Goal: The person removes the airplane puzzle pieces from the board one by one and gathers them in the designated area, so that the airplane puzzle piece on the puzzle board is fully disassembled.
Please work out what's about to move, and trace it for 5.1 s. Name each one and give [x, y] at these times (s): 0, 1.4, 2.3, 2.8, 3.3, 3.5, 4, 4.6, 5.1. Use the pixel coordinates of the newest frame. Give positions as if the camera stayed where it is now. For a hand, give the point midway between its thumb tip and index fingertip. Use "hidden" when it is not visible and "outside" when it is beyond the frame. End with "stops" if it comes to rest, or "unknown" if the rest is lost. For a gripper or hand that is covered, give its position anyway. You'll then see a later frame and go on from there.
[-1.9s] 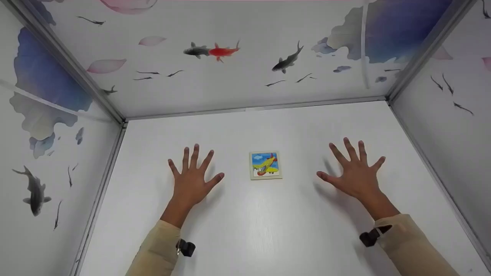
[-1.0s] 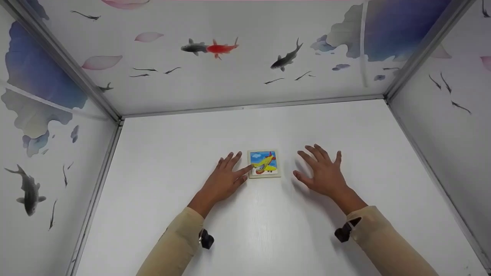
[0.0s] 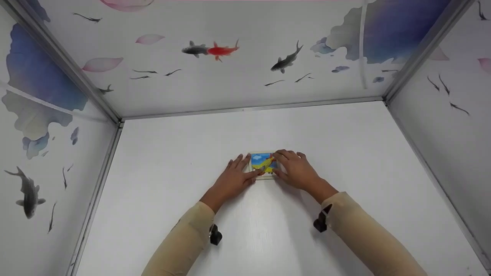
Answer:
right hand: [276, 164] [261, 161] [260, 163] stops

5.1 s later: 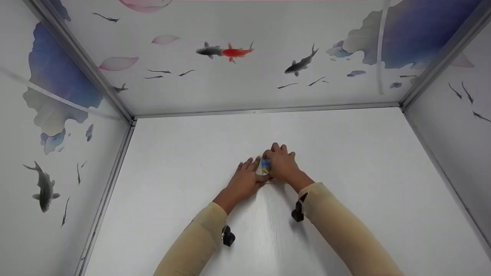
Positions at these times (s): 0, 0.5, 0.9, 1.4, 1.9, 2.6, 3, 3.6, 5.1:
blue puzzle piece with white cloud: [265, 162] [264, 160] [265, 160] [265, 163] [264, 164] [300, 163] [305, 164] [306, 164] hidden
right hand: [268, 168] [269, 166] [268, 166] [268, 166] [267, 166] [304, 166] [310, 168] [307, 168] [277, 162]

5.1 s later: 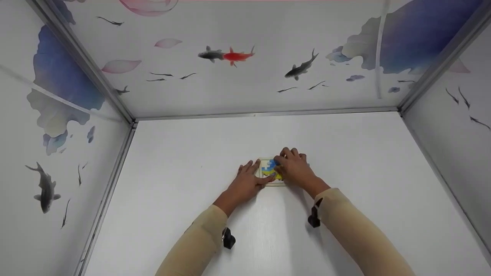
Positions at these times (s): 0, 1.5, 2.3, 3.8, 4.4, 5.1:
blue sky puzzle piece: [272, 163] [273, 163] [272, 162] [274, 163] [295, 165] [318, 168]
right hand: [277, 165] [278, 164] [277, 163] [278, 165] [301, 166] [323, 169]

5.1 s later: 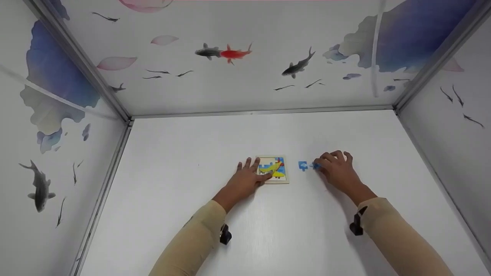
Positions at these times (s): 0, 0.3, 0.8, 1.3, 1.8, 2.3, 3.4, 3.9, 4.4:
right hand: [320, 166] [320, 168] [307, 166] [286, 164] [282, 164] [282, 162] [281, 163] stops

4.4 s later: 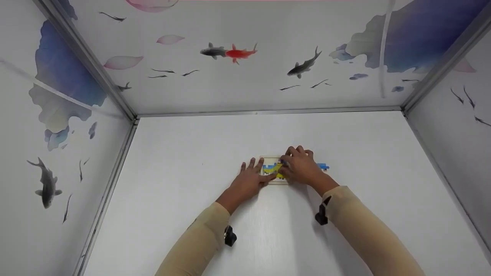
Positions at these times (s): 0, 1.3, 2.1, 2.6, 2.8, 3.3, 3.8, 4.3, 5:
blue, red and yellow airplane tail puzzle piece: [283, 163] [299, 164] [335, 166] stops
right hand: [283, 165] [301, 165] [335, 168] [337, 168] [336, 169] [329, 165] [306, 168] [292, 174] [290, 178]

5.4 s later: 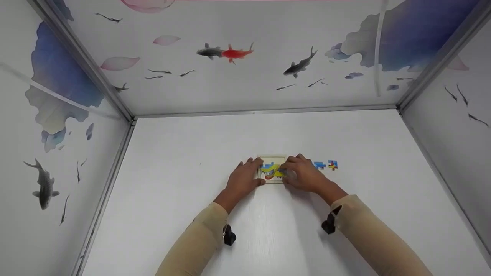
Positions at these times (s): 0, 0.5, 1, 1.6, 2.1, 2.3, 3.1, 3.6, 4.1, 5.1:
blue and yellow airplane wing puzzle piece: [265, 168] [265, 168] [265, 167] [265, 167] [265, 167] [266, 167] [264, 168] [266, 168] [268, 169] [305, 180]
right hand: [284, 175] [271, 173] [268, 170] [267, 172] [266, 171] [266, 171] [267, 171] [269, 173] [275, 174] [311, 185]

